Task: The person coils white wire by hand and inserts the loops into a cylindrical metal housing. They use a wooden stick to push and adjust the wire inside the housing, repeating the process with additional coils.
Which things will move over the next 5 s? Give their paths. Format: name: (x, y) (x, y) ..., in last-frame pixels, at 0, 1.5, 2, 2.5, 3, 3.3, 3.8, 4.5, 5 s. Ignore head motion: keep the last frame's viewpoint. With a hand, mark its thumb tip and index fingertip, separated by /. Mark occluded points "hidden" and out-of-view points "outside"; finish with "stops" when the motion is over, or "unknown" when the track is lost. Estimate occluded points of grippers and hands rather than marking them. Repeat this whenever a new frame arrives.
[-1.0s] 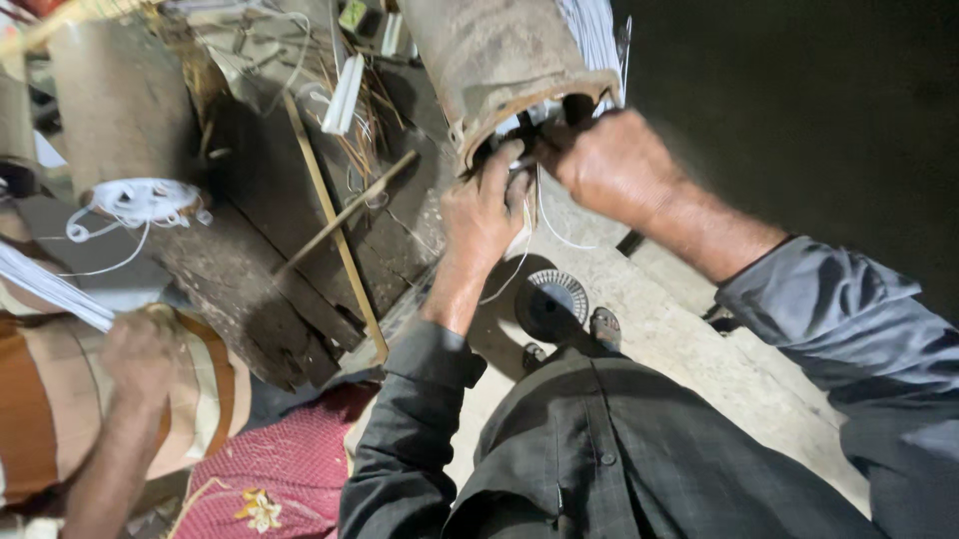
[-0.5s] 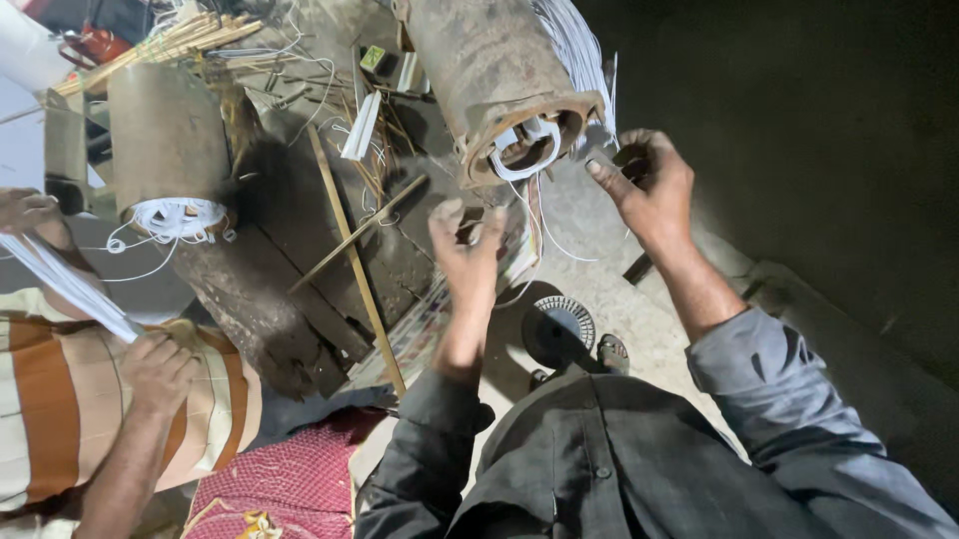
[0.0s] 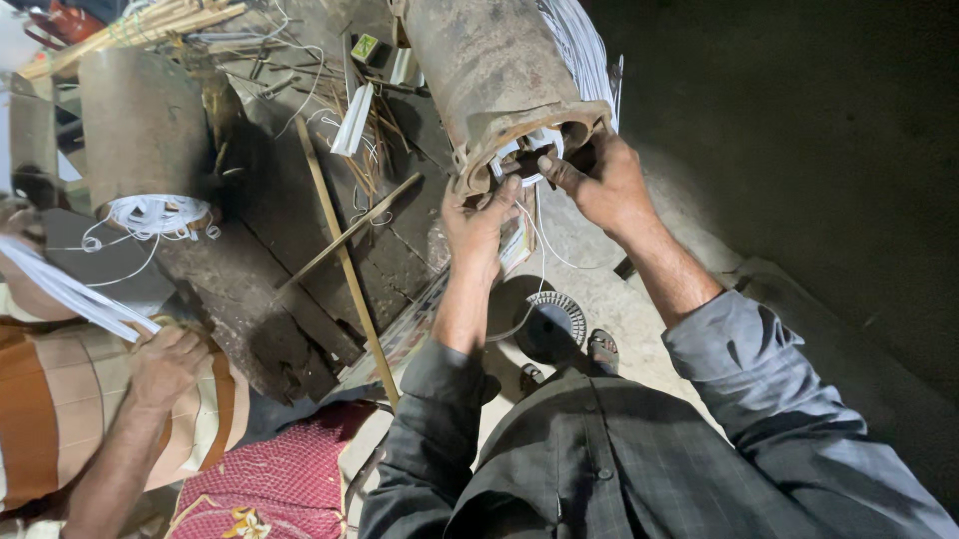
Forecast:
loose white wire strand: (554, 252) (617, 172) (651, 199) (651, 199) (651, 199) (651, 199) (651, 199) (610, 150) (622, 97)
left hand: (514, 181)/(486, 164) (534, 204)/(522, 188) (505, 191)/(459, 185) (511, 187)/(478, 171) (506, 193)/(483, 193) (485, 229)/(476, 229) (501, 230)/(487, 230) (502, 226)/(476, 211) (522, 173)/(486, 153)
right hand: (544, 164)/(569, 151) (620, 187)/(627, 198) (571, 163)/(628, 94) (547, 161)/(572, 127) (560, 165)/(588, 119) (550, 215)/(563, 192) (527, 201)/(523, 178) (566, 157)/(611, 151) (551, 156)/(579, 126)

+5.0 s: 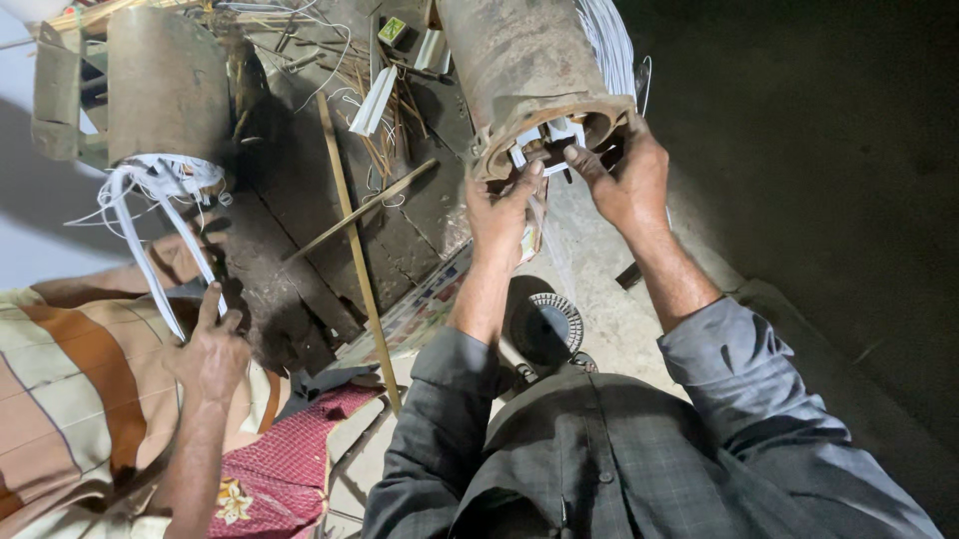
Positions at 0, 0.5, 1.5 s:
loose white wire strand: (646, 97) (646, 97) (624, 172)
left hand: (539, 166)/(505, 143) (524, 199)/(507, 197) (536, 225)/(532, 189)
right hand: (569, 150)/(600, 123) (577, 220)/(596, 200) (568, 211)/(578, 210)

